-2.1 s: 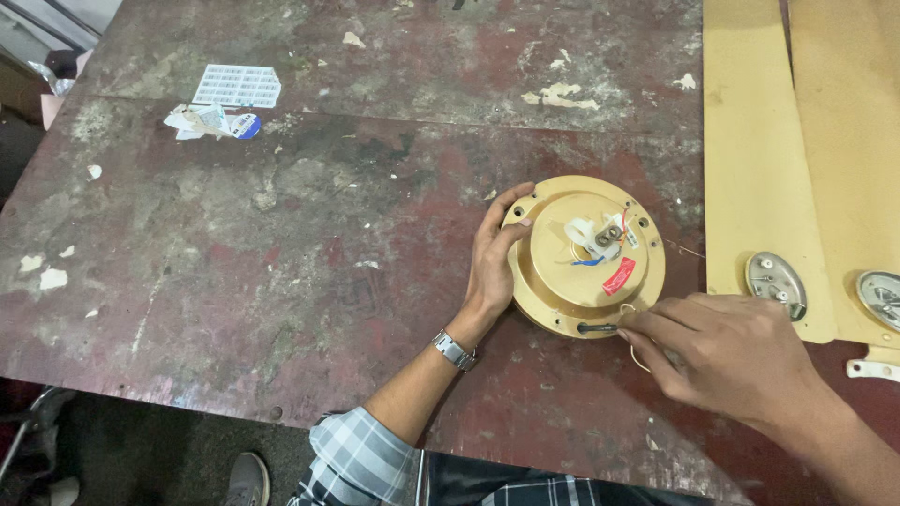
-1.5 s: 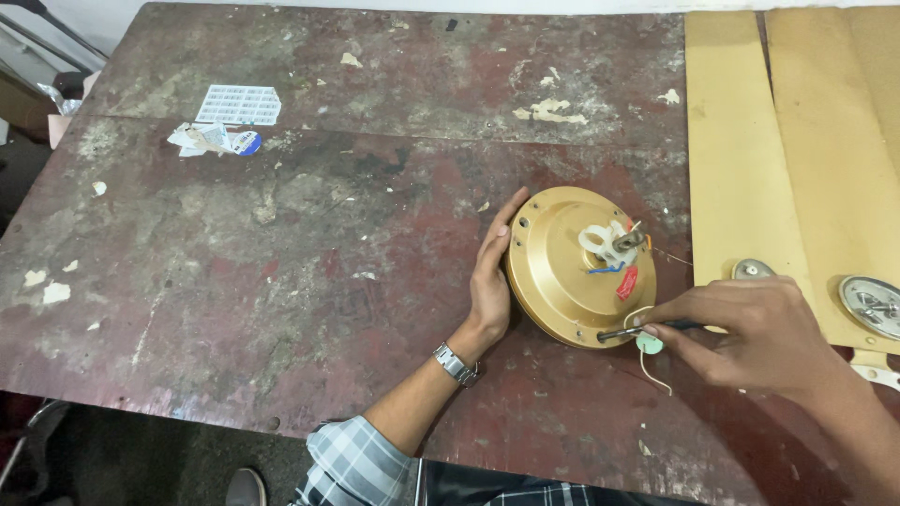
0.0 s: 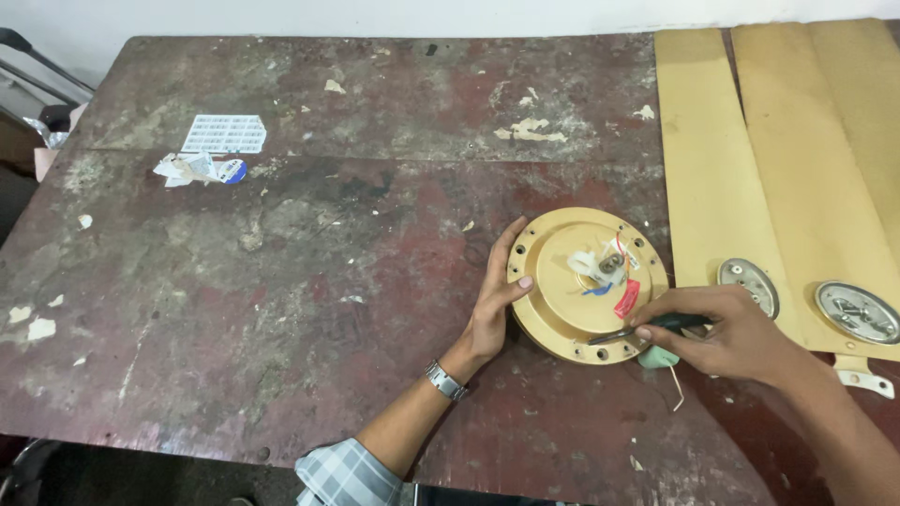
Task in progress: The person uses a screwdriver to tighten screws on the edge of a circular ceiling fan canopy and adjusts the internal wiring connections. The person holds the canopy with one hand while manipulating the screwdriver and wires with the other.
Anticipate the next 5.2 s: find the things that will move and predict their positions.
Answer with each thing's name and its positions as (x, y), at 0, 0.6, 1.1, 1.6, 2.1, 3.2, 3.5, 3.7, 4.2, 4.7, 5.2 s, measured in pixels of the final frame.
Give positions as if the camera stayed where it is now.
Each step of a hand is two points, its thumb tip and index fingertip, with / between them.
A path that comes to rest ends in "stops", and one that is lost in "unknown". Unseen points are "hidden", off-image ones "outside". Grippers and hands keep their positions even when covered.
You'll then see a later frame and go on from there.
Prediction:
gold and maroon round fan motor housing: (588, 285) (583, 280) (590, 286) (625, 302) (594, 250) (570, 206) (565, 200) (590, 193) (579, 186) (573, 195) (567, 189)
screwdriver with dark green handle: (647, 327) (627, 339) (663, 331) (715, 282) (677, 207) (614, 163) (632, 137) (629, 108) (791, 41) (652, 67) (680, 54)
left hand: (527, 282)/(520, 221) (525, 279)/(519, 220) (545, 294)/(526, 221) (597, 367)/(580, 247) (527, 248)/(531, 218) (552, 255)/(523, 163) (582, 222)/(521, 124) (614, 214)/(561, 115) (600, 202)/(569, 103) (591, 210)/(557, 97) (588, 210)/(552, 109)
right hand: (644, 334)/(633, 318) (628, 359)/(645, 347) (638, 337)/(644, 317) (682, 252)/(677, 240) (638, 194)/(624, 192) (584, 159)/(578, 152) (626, 93)/(609, 99) (634, 129)/(622, 110) outside/(782, 97) (674, 9)/(667, 100) (663, 24)/(659, 115)

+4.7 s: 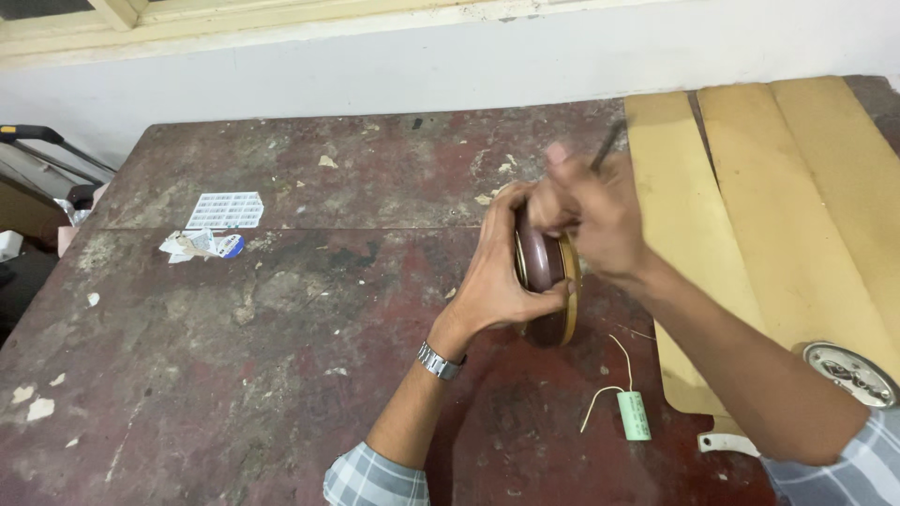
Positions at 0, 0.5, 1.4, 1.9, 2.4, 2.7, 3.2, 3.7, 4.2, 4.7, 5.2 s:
gold and maroon round fan motor housing: (546, 273) (539, 268) (541, 293) (530, 304) (537, 301) (552, 316) (564, 333) (535, 330) (537, 332) (509, 309) (484, 298)
screwdriver with dark green handle: (593, 169) (619, 157) (612, 158) (609, 186) (673, 187) (632, 201) (741, 178) (631, 208) (712, 223) (661, 182) (602, 174)
left hand: (564, 287)/(524, 183) (560, 288)/(520, 193) (550, 331)/(526, 196) (540, 343)/(540, 225) (544, 355)/(537, 229) (553, 374)/(537, 220) (559, 394)/(587, 253) (529, 383)/(543, 233) (536, 391)/(549, 242) (471, 356)/(536, 236) (433, 270)/(488, 226)
right hand: (604, 123)/(614, 195) (597, 134)/(610, 207) (619, 131)/(617, 205) (588, 158)/(595, 228) (654, 155)/(642, 235) (613, 170)/(619, 237) (719, 147)/(705, 236) (621, 175)/(635, 244) (651, 211)/(646, 270) (645, 152)/(649, 234) (565, 168)/(565, 199)

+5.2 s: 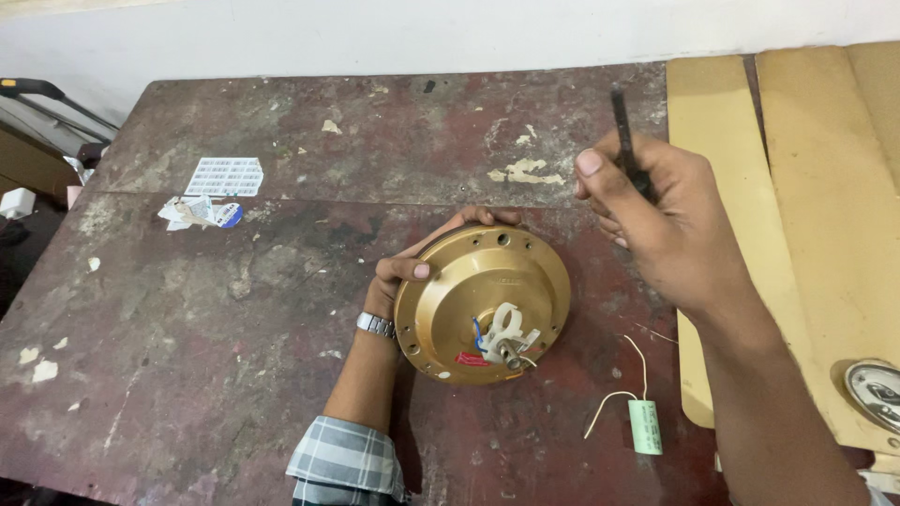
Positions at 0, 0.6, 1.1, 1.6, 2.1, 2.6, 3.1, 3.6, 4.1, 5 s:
gold and maroon round fan motor housing: (482, 305) (502, 326) (541, 377) (587, 475) outside outside outside outside outside outside
screwdriver with dark green handle: (634, 171) (602, 281) (631, 316) (686, 402) (712, 464) (648, 457) (624, 463) (631, 452) (625, 474) (619, 491)
left hand: (425, 274)/(492, 220) (459, 299)/(528, 238) (522, 366)/(591, 282) outside/(658, 395) outside (560, 491)/(582, 461) (527, 488)/(542, 465) (537, 502)/(554, 460) outside/(565, 478) outside/(551, 497)
right hand: (587, 163)/(584, 199) (602, 294)/(594, 266) (643, 335)/(655, 324) (722, 458)/(714, 406) (752, 503)/(719, 458) (652, 473)/(639, 450) (610, 472)/(601, 448) (614, 460)/(609, 440) (603, 471)/(606, 460) (589, 484)/(596, 477)

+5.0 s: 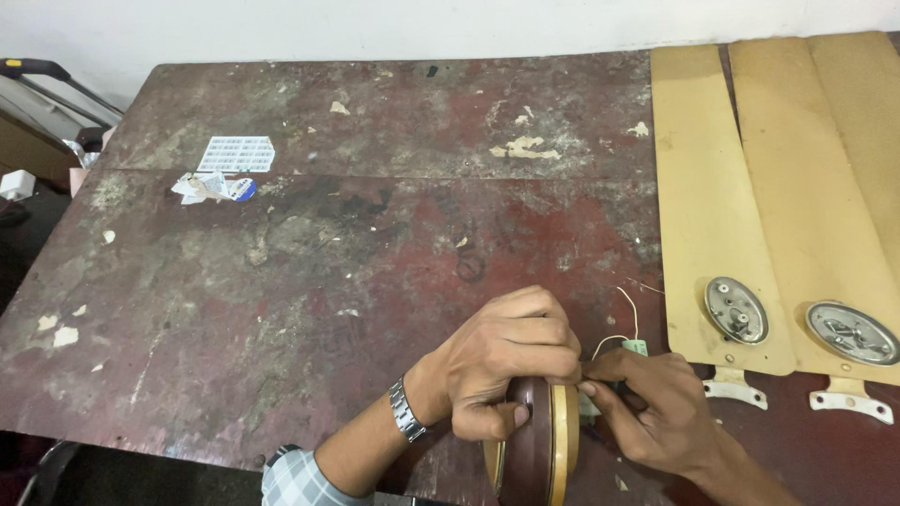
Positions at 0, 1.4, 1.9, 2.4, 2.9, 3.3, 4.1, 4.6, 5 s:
gold and maroon round fan motor housing: (536, 429) (521, 366) (528, 380) (508, 376) (499, 370) (504, 364) stops
screwdriver with dark green handle: (609, 385) (592, 399) (575, 318) (557, 309) (581, 317) (581, 304) (568, 320) (565, 329) (575, 308)
left hand: (502, 423)/(552, 379) (536, 424)/(519, 321) (539, 446)/(522, 319) (514, 406)/(520, 303) (493, 399)/(510, 304) (498, 399)/(516, 314) (487, 391)/(507, 307) (491, 401)/(510, 309) (496, 405)/(513, 311)
right hand: (584, 383)/(589, 375) (613, 402)/(589, 388) (579, 330)/(571, 303) (562, 325)/(539, 292) (593, 338)/(566, 302) (604, 327)/(578, 289) (574, 336)/(562, 309) (575, 344)/(560, 319) (576, 318)/(565, 292)

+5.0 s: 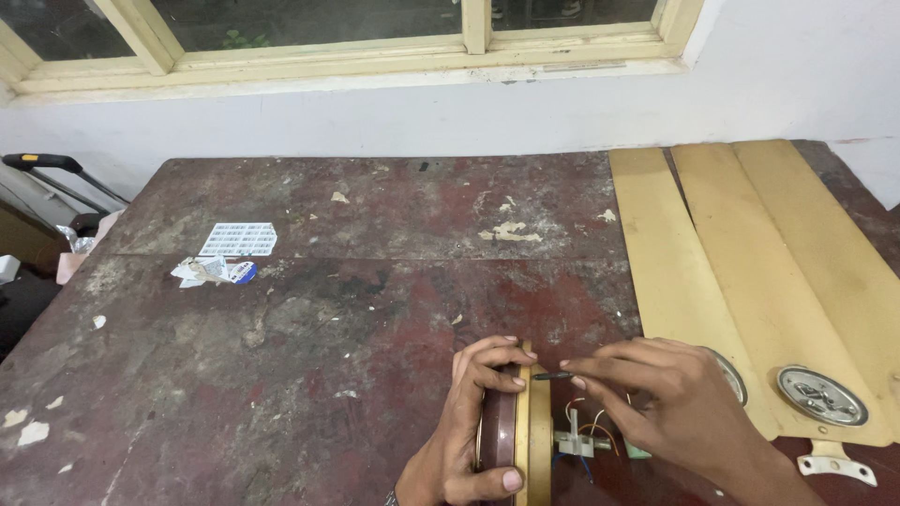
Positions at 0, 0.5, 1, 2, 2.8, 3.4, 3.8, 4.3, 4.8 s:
gold and maroon round fan motor housing: (516, 429) (516, 437) (517, 439) (533, 459) (543, 460) (528, 444) (528, 444) (491, 439) (504, 456)
screwdriver with dark green handle: (578, 375) (577, 385) (585, 359) (592, 380) (583, 401) (578, 400) (583, 399) (539, 372) (552, 391)
left hand: (515, 475)/(522, 381) (510, 473)/(505, 357) (506, 479)/(511, 368) outside/(532, 429) (523, 475)/(521, 401) (532, 446)/(523, 369) (531, 445)/(520, 371) (455, 438)/(462, 364) (490, 466)/(494, 390)
right hand: (580, 385)/(568, 361) (577, 396)/(569, 374) (581, 370)/(571, 343) (580, 387)/(582, 373) (570, 403)/(562, 385) (570, 403)/(566, 393) (568, 402)/(563, 386) (547, 392)/(540, 366) (534, 396)/(534, 378)

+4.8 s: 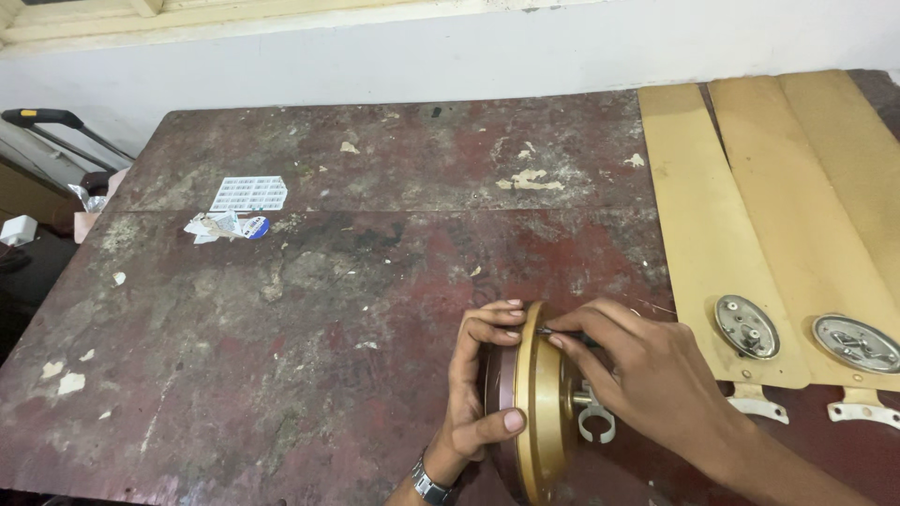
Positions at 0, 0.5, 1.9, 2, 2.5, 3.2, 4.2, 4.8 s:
gold and maroon round fan motor housing: (529, 405) (534, 400) (581, 412) (580, 412) (570, 417) (585, 428) (559, 446) (534, 445)
screwdriver with dark green handle: (579, 340) (576, 337) (632, 365) (631, 365) (616, 372) (630, 374) (632, 370) (621, 371)
left hand: (515, 415)/(518, 340) (506, 413)/(511, 338) (582, 454)/(578, 372) (581, 454)/(577, 373) (567, 466)/(559, 388) (600, 488)/(580, 378) (553, 462)/(531, 327) (467, 461)/(480, 360)
right hand: (561, 346)/(560, 328) (576, 353)/(572, 333) (620, 361)/(622, 352) (616, 362)/(621, 353) (607, 372)/(613, 361) (628, 379)/(628, 362) (623, 375)/(619, 359) (612, 377)/(614, 366)

